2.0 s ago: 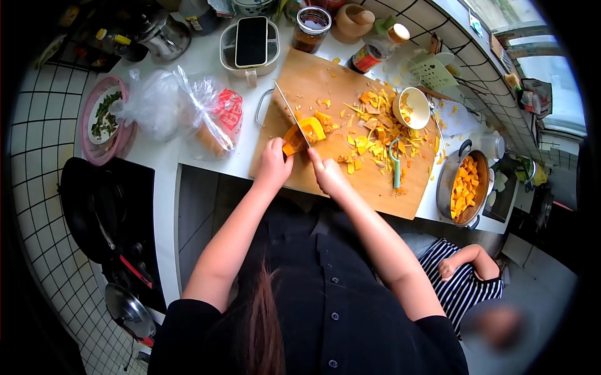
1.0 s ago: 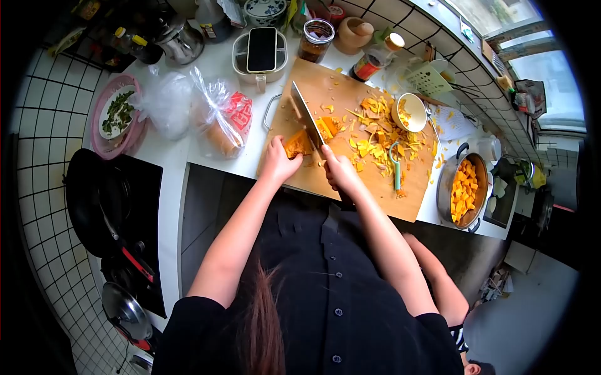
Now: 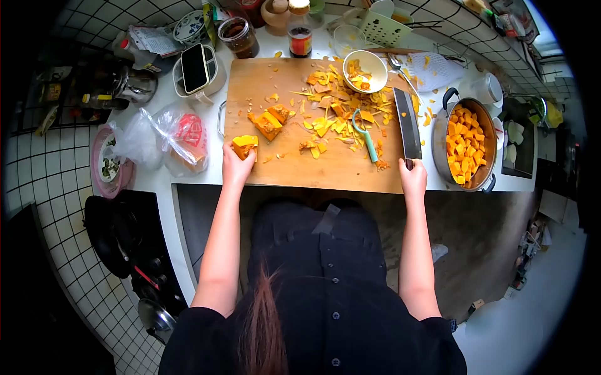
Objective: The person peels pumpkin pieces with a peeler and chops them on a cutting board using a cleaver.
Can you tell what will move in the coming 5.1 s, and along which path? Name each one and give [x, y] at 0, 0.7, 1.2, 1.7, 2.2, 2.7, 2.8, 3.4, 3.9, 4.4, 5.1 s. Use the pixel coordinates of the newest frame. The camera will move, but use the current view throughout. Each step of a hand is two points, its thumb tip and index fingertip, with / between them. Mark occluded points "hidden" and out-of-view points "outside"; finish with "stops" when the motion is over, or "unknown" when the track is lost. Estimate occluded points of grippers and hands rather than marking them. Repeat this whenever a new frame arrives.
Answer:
steel cleaver: [408, 125] [401, 121] [401, 119] [401, 119] [401, 119] [401, 119] [401, 119] [401, 119] [402, 119] [410, 119] [259, 134]
green peeler: [367, 138] [367, 138] [367, 138] [366, 136] [363, 135] [284, 131] [280, 120] [277, 92] stops
pumpkin wedge: [244, 145] [255, 158] [263, 164] [244, 148] [235, 147] [226, 151] [225, 156] [232, 167] [242, 145] [247, 149] [248, 147]
square pumpkin chunk: [267, 124] [267, 124] [267, 124] [267, 124] [267, 124] [267, 124] [261, 115] [261, 93] stops
small pumpkin chunk: [279, 113] [279, 113] [279, 113] [279, 113] [279, 113] [279, 113] [277, 109] [292, 93] stops
left hand: [252, 150]/[233, 142] [247, 156]/[240, 158] [258, 165]/[255, 165] [241, 151]/[235, 143] [232, 149]/[228, 139] [225, 155]/[221, 145] [224, 161]/[219, 151] [234, 171]/[220, 164] [250, 153]/[235, 139] [248, 160]/[241, 145] [249, 158]/[241, 146]
right hand: [402, 159]/[409, 165] [397, 162]/[406, 161] [380, 156]/[384, 148] [372, 161]/[378, 153] [361, 147]/[370, 143] [274, 131]/[277, 131] [271, 120]/[273, 119] [281, 107]/[288, 106] [391, 164]/[403, 152] [404, 160]/[414, 145] [278, 166]/[272, 158]

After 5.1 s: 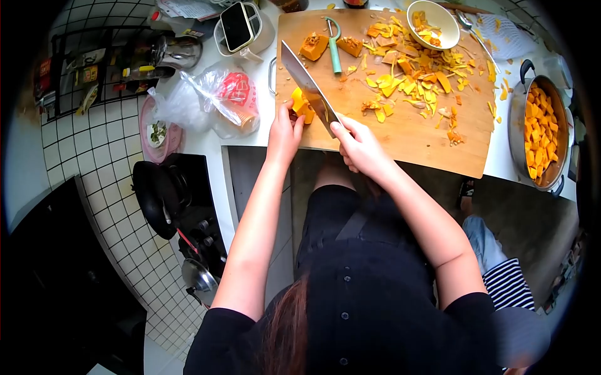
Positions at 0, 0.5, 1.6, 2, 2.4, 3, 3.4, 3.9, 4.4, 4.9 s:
steel cleaver: [311, 89] [300, 85] [279, 89] [277, 98] [317, 82] [299, 106] [287, 105] stops
pumpkin wedge: [300, 105] [301, 107] [292, 104] [288, 107] [287, 107] [284, 107] [287, 108] [290, 110] [294, 112] [294, 115]
left hand: [302, 117]/[292, 104] [303, 117]/[293, 103] [298, 115]/[288, 108] [290, 116]/[281, 107] [298, 113]/[276, 99] [296, 119]/[270, 105] [298, 119]/[273, 105] [304, 120]/[277, 105] [309, 121]/[282, 107] [313, 122]/[283, 107]
right hand: [333, 126]/[327, 118] [326, 117]/[318, 111] [307, 131]/[309, 114] [310, 137]/[309, 121] [342, 117]/[336, 117] [335, 138]/[334, 134] [323, 137]/[322, 128] [318, 142]/[320, 129] [315, 133]/[316, 123] [315, 138]/[319, 128]

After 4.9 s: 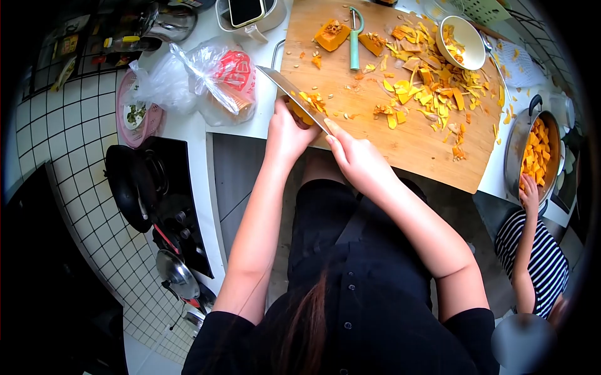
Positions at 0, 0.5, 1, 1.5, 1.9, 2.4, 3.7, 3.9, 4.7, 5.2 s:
steel cleaver: [295, 97] [315, 92] [352, 84] [338, 95] [335, 94] [330, 93] [319, 97] [326, 82] [438, 109] [440, 131]
clump of pumpkin pulp: hidden hidden [322, 105] [320, 107] [319, 107] [320, 106] [304, 104] [306, 104] [290, 95] [402, 63]
left hand: [324, 120]/[290, 98] [316, 124]/[293, 101] [311, 130]/[292, 105] [311, 128]/[293, 104] [312, 126]/[286, 95] [313, 127]/[291, 101] [313, 127]/[287, 100] [313, 129]/[287, 102] [299, 98]/[287, 95] [303, 121]/[286, 104]
right hand: [331, 141]/[332, 129] [351, 127]/[346, 134] [393, 119]/[388, 141] [372, 124]/[370, 143] [369, 122]/[367, 140] [363, 115]/[362, 135] [356, 116]/[356, 139] [365, 103]/[368, 131] [460, 152]/[450, 182] [456, 181]/[450, 201]

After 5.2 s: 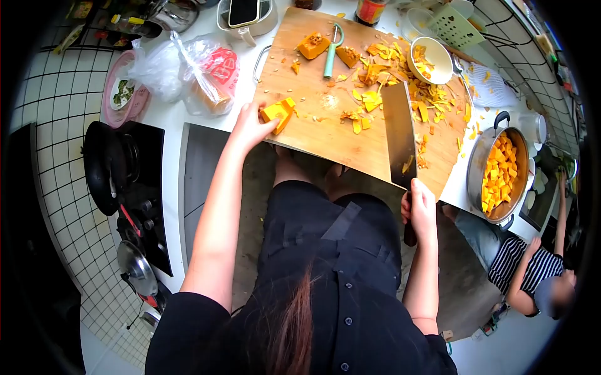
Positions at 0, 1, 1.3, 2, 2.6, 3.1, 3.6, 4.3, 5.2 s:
steel cleaver: [400, 134] [302, 131] [304, 132] [306, 128] [311, 127] [307, 128] [303, 127] [302, 127] [311, 126]
pumpkin wedge: [279, 114] [285, 106] [288, 106] [288, 107] [285, 106] [287, 107] [289, 105] [287, 105] [292, 101]
left hand: [275, 119]/[262, 103] [276, 104]/[272, 106] [277, 104]/[273, 107] [276, 105]/[271, 107] [272, 106]/[269, 108] [276, 106]/[270, 107] [279, 104]/[273, 106] [279, 106]/[272, 107] [280, 100]/[276, 104]
right hand: [415, 180]/[408, 199] [329, 184]/[328, 166] [327, 185]/[328, 167] [331, 186]/[328, 174] [327, 187]/[331, 171] [326, 186]/[326, 173] [319, 185]/[324, 172] [317, 182]/[325, 166] [323, 175]/[327, 168]

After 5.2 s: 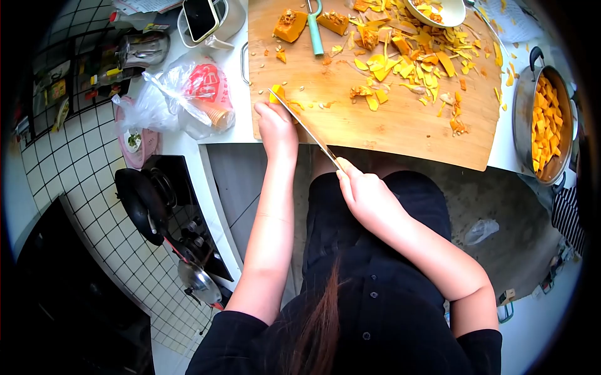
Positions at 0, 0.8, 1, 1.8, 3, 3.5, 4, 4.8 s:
steel cleaver: [306, 128] [322, 101] [337, 107] [418, 124] [473, 69] [473, 75] stops
green peeler: [313, 22] [313, 22] [313, 22] [313, 22] [313, 22] [311, 21] [277, 52] [280, 111]
pumpkin wedge: [281, 101] [270, 114] [273, 114] [273, 114] [276, 105] [240, 146] [199, 160] [242, 115]
left hand: [272, 101]/[271, 106] [252, 117]/[261, 116] [260, 118]/[262, 117] [369, 65]/[364, 57] [297, 111]/[262, 109] [238, 166]/[252, 135] [213, 181]/[215, 149] [259, 142]/[267, 137]
right hand: [339, 178]/[344, 165] [367, 159]/[366, 146] [390, 169]/[385, 136] [459, 194]/[450, 174] [462, 124]/[467, 99] [307, 48]/[301, 32] [272, 80]/[274, 63] [276, 146]/[293, 136]

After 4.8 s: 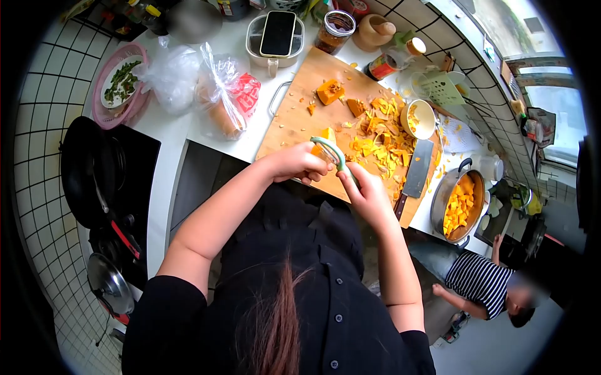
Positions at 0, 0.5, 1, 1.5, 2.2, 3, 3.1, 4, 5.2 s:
green peeler: [333, 155] [337, 165] [368, 148] [338, 162] [332, 162] [372, 145] [363, 152] [374, 154] [378, 149]
pumpkin wedge: [324, 147] [329, 158] [323, 148] [333, 160] [325, 173] [327, 170] [334, 172] [351, 183] [362, 158]
left hand: [329, 170]/[330, 168] [333, 182]/[337, 178] [335, 172]/[335, 156] [340, 184]/[346, 177] [325, 189]/[340, 183] [334, 186]/[341, 175] [339, 184]/[344, 173] [357, 211]/[363, 200] [366, 171]/[369, 149]
right hand: [340, 176]/[343, 174] [342, 179]/[355, 178] [368, 167]/[373, 171] [346, 180]/[352, 182] [340, 176]/[355, 176] [376, 163]/[381, 169] [368, 172]/[373, 176] [376, 162]/[384, 167] [379, 153]/[367, 160]

